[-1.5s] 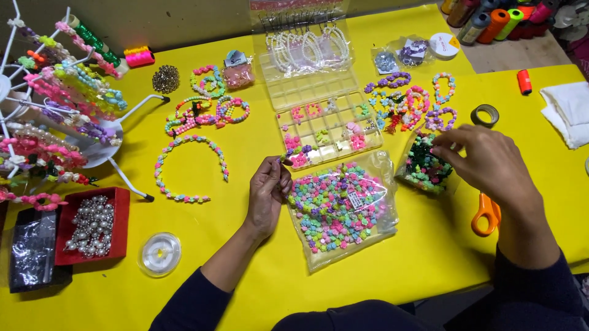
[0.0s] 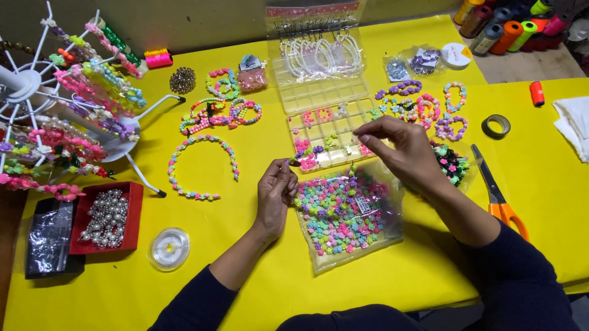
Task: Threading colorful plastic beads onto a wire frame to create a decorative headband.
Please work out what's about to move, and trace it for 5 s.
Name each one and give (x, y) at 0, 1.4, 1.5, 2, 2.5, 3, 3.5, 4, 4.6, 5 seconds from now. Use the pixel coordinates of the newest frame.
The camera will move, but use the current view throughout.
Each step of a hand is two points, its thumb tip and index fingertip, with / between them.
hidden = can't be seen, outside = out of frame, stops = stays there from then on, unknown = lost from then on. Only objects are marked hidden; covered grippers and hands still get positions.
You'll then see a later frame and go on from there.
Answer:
purple and green beaded headband: (327, 210) (329, 207) (329, 207) (331, 205) (330, 204) (332, 200) (330, 199) (325, 209) (313, 201) (311, 200)
left hand: (284, 165)/(293, 166) (291, 168)/(300, 166) (291, 168)/(300, 166) (291, 170)/(301, 166) (292, 171)/(302, 167) (295, 174)/(307, 171) (291, 170)/(303, 162) (293, 172)/(301, 158) (292, 174)/(300, 167) (291, 173)/(300, 166)
right hand: (363, 140)/(356, 137) (349, 151)/(345, 144) (348, 152)/(345, 145) (348, 154)/(345, 146) (348, 149)/(346, 142) (344, 150)/(343, 145) (345, 148)/(342, 148) (337, 160)/(336, 157) (339, 161)/(333, 153) (337, 163)/(332, 161)

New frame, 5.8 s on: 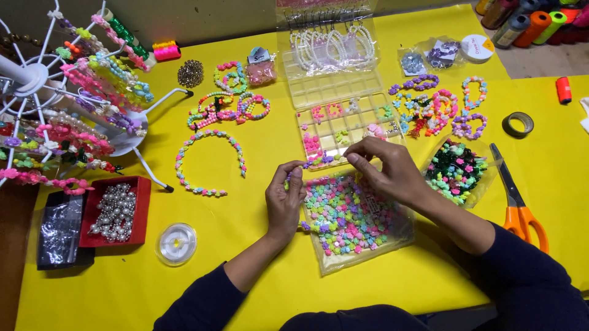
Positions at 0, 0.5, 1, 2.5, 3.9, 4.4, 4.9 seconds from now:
purple and green beaded headband: (318, 202) (319, 203) (318, 204) (255, 187) (252, 184) (256, 178) (251, 170)
packet of white hoops with pink label: (329, 40) (329, 40) (329, 40) (329, 40) (325, 47) (332, 55) (332, 55)
clear compartment bead organizer: (349, 127) (349, 127) (349, 127) (345, 138) (349, 142) stops
left hand: (297, 171)/(306, 165) (301, 171)/(311, 165) (301, 173)/(312, 166) (212, 165)/(219, 158) (214, 164)/(223, 160) (220, 162)/(227, 157) (222, 167)/(228, 140)
right hand: (349, 153)/(345, 156) (350, 163)/(347, 163) (348, 165)/(345, 168) (376, 173)/(372, 171) (311, 69)/(318, 49) (359, 186)/(355, 171) (374, 195)/(369, 192)

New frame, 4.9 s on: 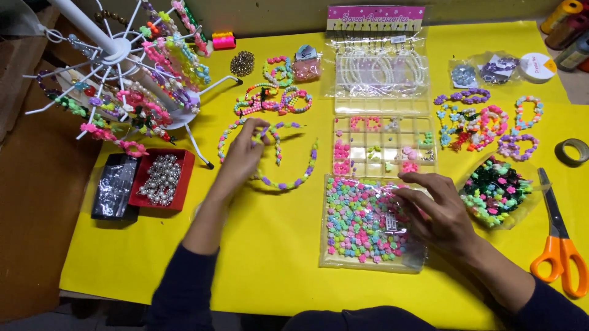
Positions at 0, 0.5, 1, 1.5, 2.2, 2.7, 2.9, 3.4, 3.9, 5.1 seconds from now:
spool of clear elastic thread: (198, 217) (198, 217) (198, 217) (215, 216) (248, 218) stops
left hand: (260, 151)/(269, 128) (292, 133)/(311, 122) (262, 164)/(253, 143) (233, 223)/(207, 196) (275, 236)/(257, 206) (335, 274)/(343, 246) (332, 274)/(340, 248) (327, 270)/(336, 247) (258, 114)/(265, 111) (299, 117)/(297, 109)
right hand: (402, 199)/(398, 195) (407, 197)/(401, 195) (446, 167)/(446, 164) (457, 164)/(457, 163) (464, 193)/(475, 178) (403, 233)/(386, 203) (378, 245)/(360, 211) (490, 161)/(490, 165) (510, 146)/(510, 151) (498, 152)/(496, 156)

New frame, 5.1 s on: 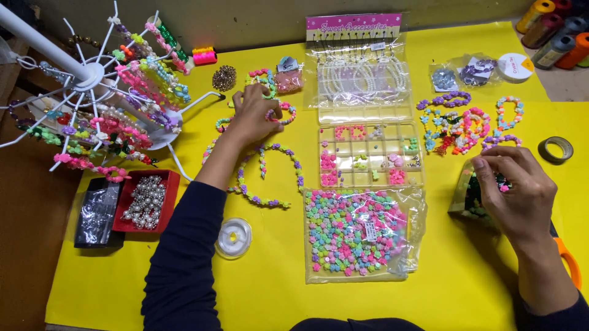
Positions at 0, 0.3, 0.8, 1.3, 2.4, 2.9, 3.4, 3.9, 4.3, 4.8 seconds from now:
pink and white bead bracelet: (254, 119) (254, 118) (266, 118) hidden hidden (246, 117) (244, 104) (254, 121) (244, 128) (243, 147)
pink multicolor bead bracelet: (283, 113) (276, 96) (281, 99) (286, 114) (286, 114) (286, 114) (286, 114) (286, 114) (286, 114) (262, 117)
yellow, green and pink bead bracelet: (225, 124) (271, 112) (271, 110) (271, 109) (222, 125) (241, 104) (226, 109) (240, 119) (242, 117) (245, 112)
left hand: (283, 129)/(280, 122) (275, 75)/(273, 77) (283, 96)/(284, 99) (269, 104)/(267, 107) (276, 118)/(273, 112) (221, 116)/(227, 118) (243, 94)/(238, 96) (243, 110)/(242, 112) (246, 97)/(247, 95) (231, 114)/(240, 113)

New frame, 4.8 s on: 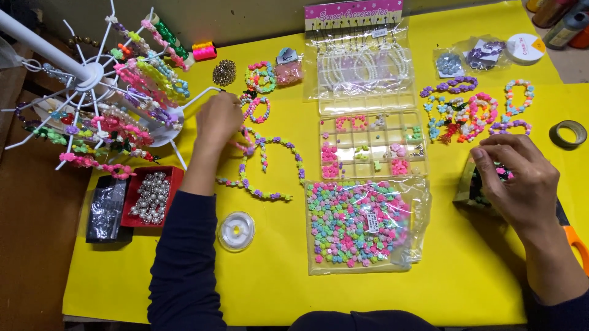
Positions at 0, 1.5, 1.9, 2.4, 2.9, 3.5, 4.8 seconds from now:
orange-handled scissors: (568, 228) (568, 228) (581, 230) outside (552, 241) (573, 251) outside
pink and white bead bracelet: (245, 142) (495, 163) (514, 161) (517, 171) (504, 175) hidden hidden
left hand: (231, 109)/(241, 107) (493, 174)/(493, 153) (513, 172)/(516, 151) (512, 184)/(539, 160) (498, 185)/(541, 163) (514, 144)/(528, 85) (234, 100)/(243, 83)
right hand: (476, 149)/(476, 153) outside (556, 259)/(576, 247) (567, 276)/(568, 237) (546, 271)/(523, 232) (571, 296)/(564, 247) (577, 220)/outside

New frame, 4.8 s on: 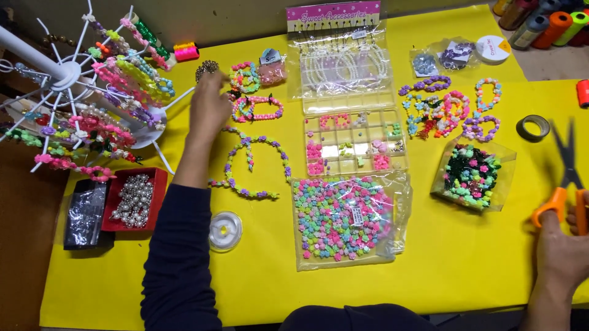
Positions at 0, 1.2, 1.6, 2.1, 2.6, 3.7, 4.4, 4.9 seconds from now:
orange-handled scissors: (571, 182) (568, 184) (570, 186) (570, 185) (571, 185) (570, 184) (575, 185) (563, 221)
yellow, green and pink bead bracelet: (240, 109) (228, 114) stops
left hand: (222, 99)/(231, 81) (214, 116)/(215, 117) (229, 99)/(226, 89) (251, 108)/(242, 102) (220, 84)/(218, 71) (208, 89)/(209, 86) (226, 76)/(241, 73) (390, 109)/(398, 93)
right hand: (548, 206)/(581, 193) (548, 206)/(561, 210) (551, 209)/(579, 197) (552, 207)/(565, 211) (552, 212)/(580, 197) (551, 209)/(580, 195) (557, 211)/(586, 196) (572, 275)/(538, 213)

